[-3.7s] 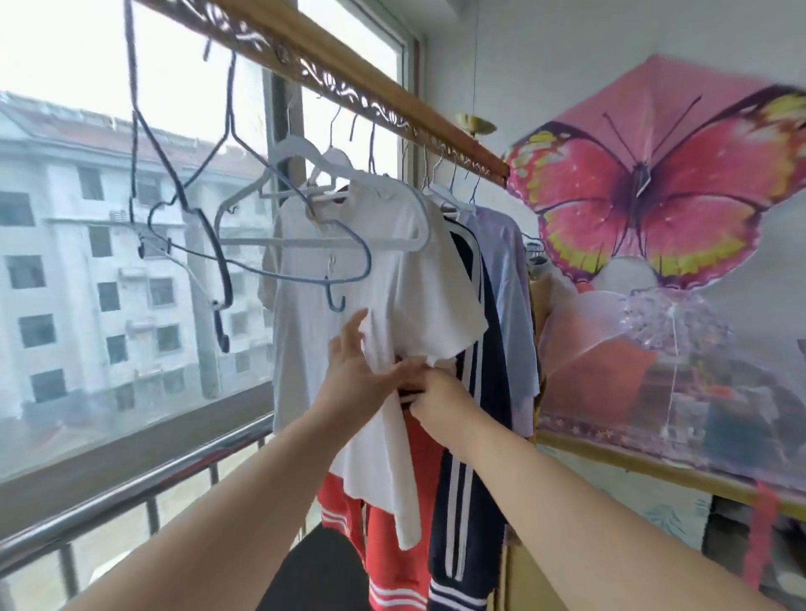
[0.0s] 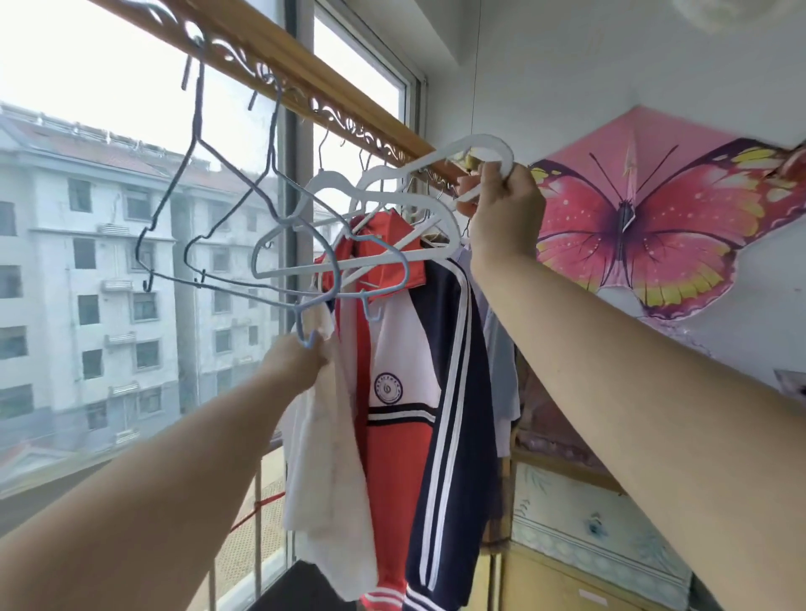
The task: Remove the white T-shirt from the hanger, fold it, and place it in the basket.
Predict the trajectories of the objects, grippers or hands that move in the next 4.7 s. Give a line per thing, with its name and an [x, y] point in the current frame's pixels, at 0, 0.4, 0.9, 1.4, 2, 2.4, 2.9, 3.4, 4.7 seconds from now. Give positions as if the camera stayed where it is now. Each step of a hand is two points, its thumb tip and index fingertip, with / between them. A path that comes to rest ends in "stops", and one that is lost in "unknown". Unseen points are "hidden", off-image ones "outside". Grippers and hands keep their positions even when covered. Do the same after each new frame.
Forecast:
white T-shirt: [327, 460] [327, 511] [411, 567] [420, 593] outside outside outside outside outside
white plastic hanger: [422, 208] [384, 241] [399, 279] [399, 279] [399, 279] [399, 279] hidden hidden hidden
left hand: [314, 350]/[312, 355] [378, 381]/[351, 383] [401, 430]/[393, 427] [416, 494]/[426, 460] [448, 527]/[463, 512] [448, 605]/[437, 572] outside outside outside
right hand: [493, 165]/[478, 177] [464, 247]/[447, 250] [423, 436]/[423, 426] [459, 510]/[452, 498] [458, 525]/[477, 535] [477, 532]/[471, 526] [552, 584]/[546, 585] outside outside

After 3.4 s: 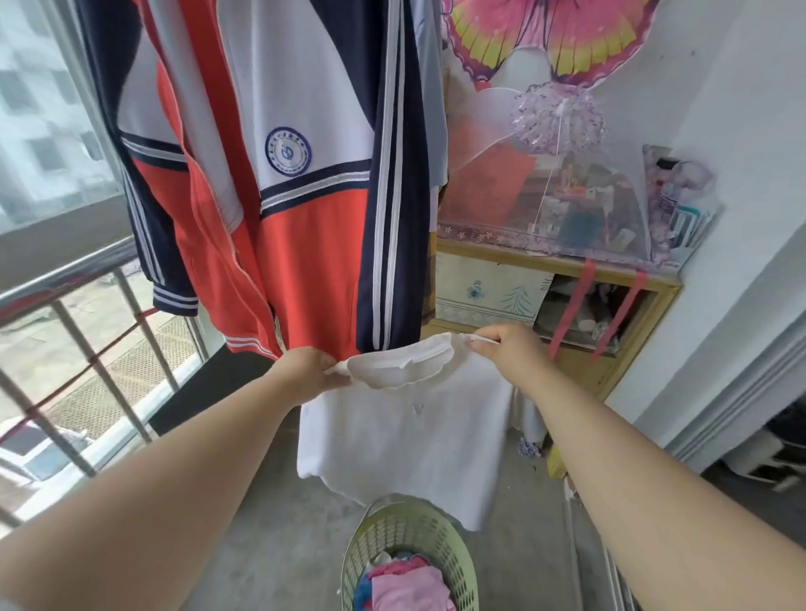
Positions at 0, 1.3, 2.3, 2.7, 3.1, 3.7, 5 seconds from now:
white T-shirt: [405, 426] [420, 429] [416, 473] [427, 473] [430, 474] [403, 481] [425, 485]
left hand: [352, 377]/[326, 387] [374, 371]/[368, 385] [422, 408]/[420, 403] [413, 399]/[415, 390] [393, 419]/[395, 409] [367, 430]/[404, 422] [426, 410]/[435, 391]
right hand: [464, 340]/[463, 344] [477, 382]/[482, 387] [426, 414]/[417, 394] [423, 414]/[438, 411] [421, 421]/[432, 415] [428, 426]/[435, 417] [431, 408]/[431, 416]

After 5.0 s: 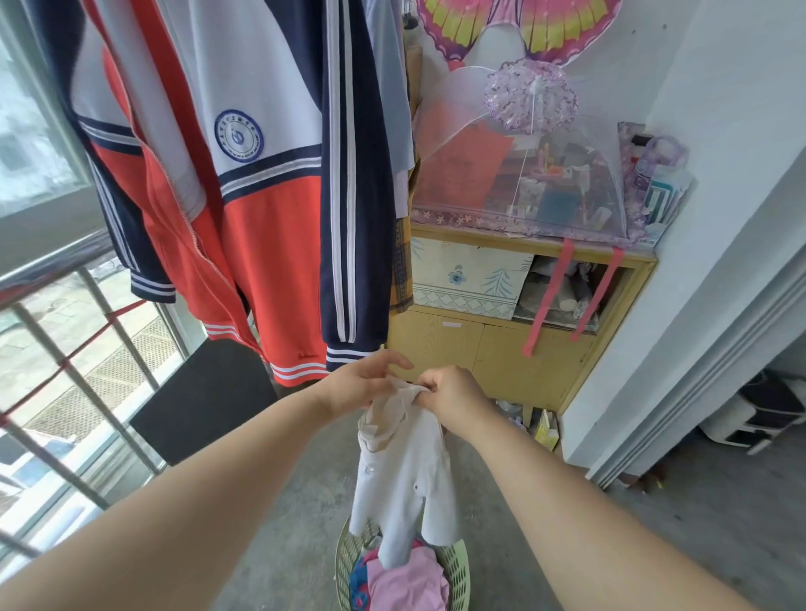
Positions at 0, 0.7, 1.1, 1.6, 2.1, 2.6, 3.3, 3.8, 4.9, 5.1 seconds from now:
white T-shirt: [403, 469] [381, 440] [383, 448] [389, 438] [403, 445] [384, 449] [378, 402] [392, 388] [397, 405] [405, 423]
left hand: [402, 395]/[411, 375] [369, 371]/[393, 360] [370, 375]/[392, 376] [346, 365]/[378, 368] [352, 382]/[381, 383] [397, 420]/[381, 402] [382, 344]/[394, 363] [372, 310]/[397, 319] [362, 354]/[346, 322] [339, 372]/[344, 334]
right hand: [408, 393]/[408, 400] [429, 434]/[439, 429] [396, 443]/[407, 440] [427, 416]/[445, 426] [447, 384]/[420, 371] [435, 402]/[424, 399] [415, 427]/[405, 401] [415, 415]/[395, 389] [461, 363]/[460, 351] [464, 363]/[469, 342]

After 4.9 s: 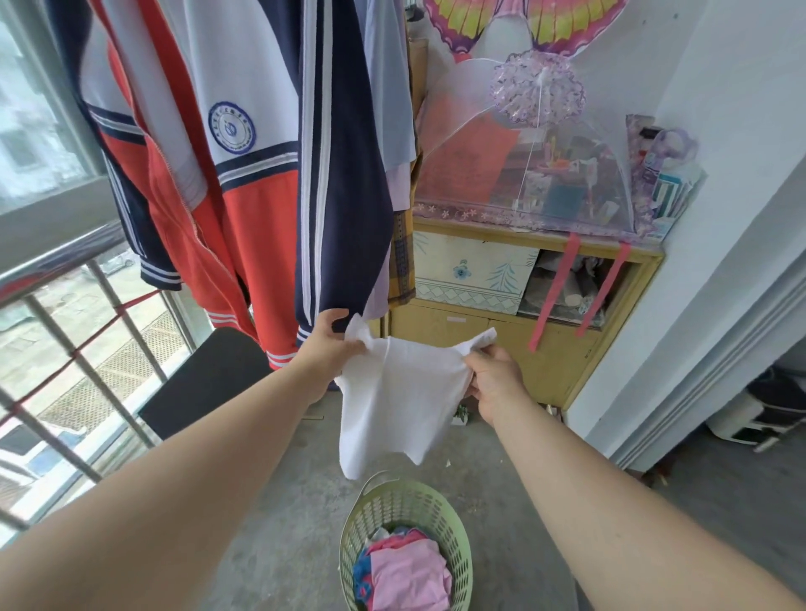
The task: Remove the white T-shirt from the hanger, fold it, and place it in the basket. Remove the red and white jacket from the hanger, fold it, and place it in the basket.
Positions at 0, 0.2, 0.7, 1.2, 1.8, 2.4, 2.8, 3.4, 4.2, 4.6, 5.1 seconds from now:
white T-shirt: [401, 397] [408, 414] [408, 419] [394, 424] [400, 454] [413, 499] [412, 514] [407, 533] [407, 555] [407, 555] hidden
left hand: [366, 345]/[350, 314] [344, 364]/[348, 326] [372, 370]/[365, 362] [372, 398]/[371, 385] [361, 417]/[343, 415] [367, 482]/[377, 483] [370, 518]/[386, 512] [370, 560]/[378, 560] [391, 507]/[395, 502] [368, 425]/[373, 420] [301, 271]/[315, 266]
right hand: [464, 356]/[463, 343] [467, 355]/[473, 335] [451, 361]/[464, 347] [450, 398]/[442, 367] [452, 415]/[459, 429] [456, 484]/[452, 490] [450, 522]/[440, 517] [440, 574]/[432, 577] [433, 498]/[426, 485] [402, 404]/[388, 394] [337, 266]/[311, 268]

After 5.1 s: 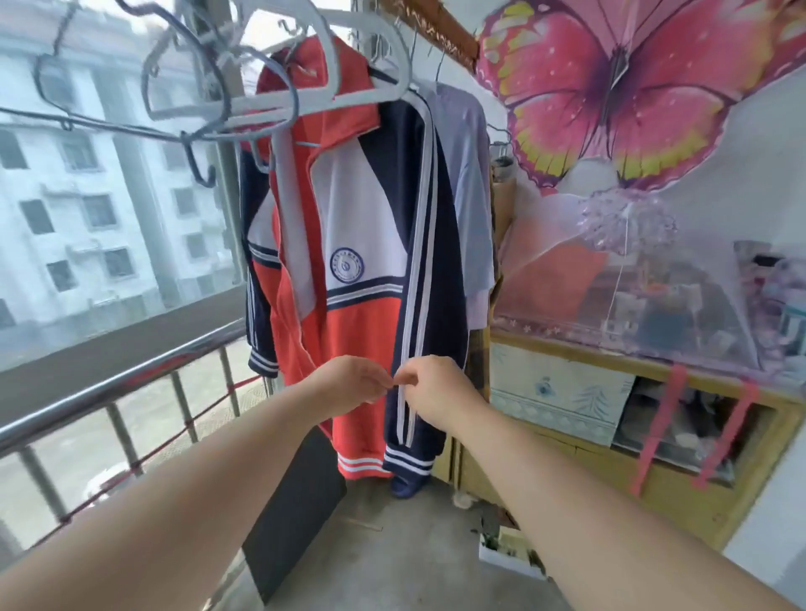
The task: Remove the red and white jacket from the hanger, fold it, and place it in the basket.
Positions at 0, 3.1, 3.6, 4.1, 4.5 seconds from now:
red, white and navy jacket: [353, 265] [367, 330] [355, 345] [343, 359] [353, 331]
light blue wire hanger: hidden outside outside outside [285, 56]
left hand: [380, 385]/[393, 382] [398, 28]/outside unknown
right hand: [412, 385]/[389, 383] [408, 197]/[401, 191] unknown

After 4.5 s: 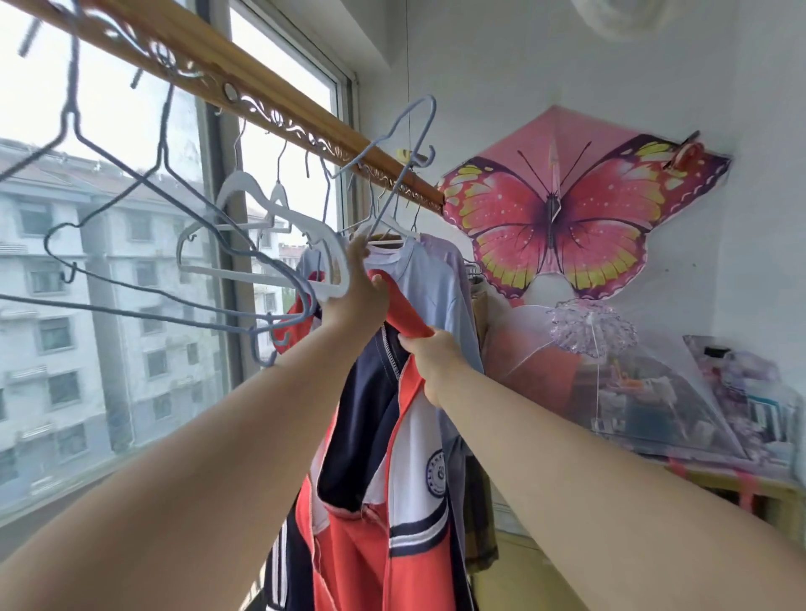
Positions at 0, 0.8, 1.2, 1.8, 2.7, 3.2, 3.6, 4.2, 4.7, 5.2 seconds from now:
red, white and navy jacket: [378, 466] [407, 507] [462, 531] [464, 551] outside outside outside outside outside outside
left hand: [371, 273]/[361, 235] [348, 362]/[343, 348] [417, 413]/[428, 384] [428, 414]/[427, 385] [469, 446]/[459, 433] [409, 562]/[408, 539] [386, 505]/[383, 500] [390, 592]/[384, 569] [400, 535]/[396, 529] [416, 553]/[417, 554]
right hand: [401, 339]/[403, 337] [408, 374]/[404, 366] [432, 379]/[431, 370] [476, 418]/[480, 410] [487, 441]/[466, 439] [504, 428]/[478, 439] [547, 540]/[514, 516] [533, 603]/[524, 578] [523, 539]/[520, 516] [504, 550]/[498, 534]

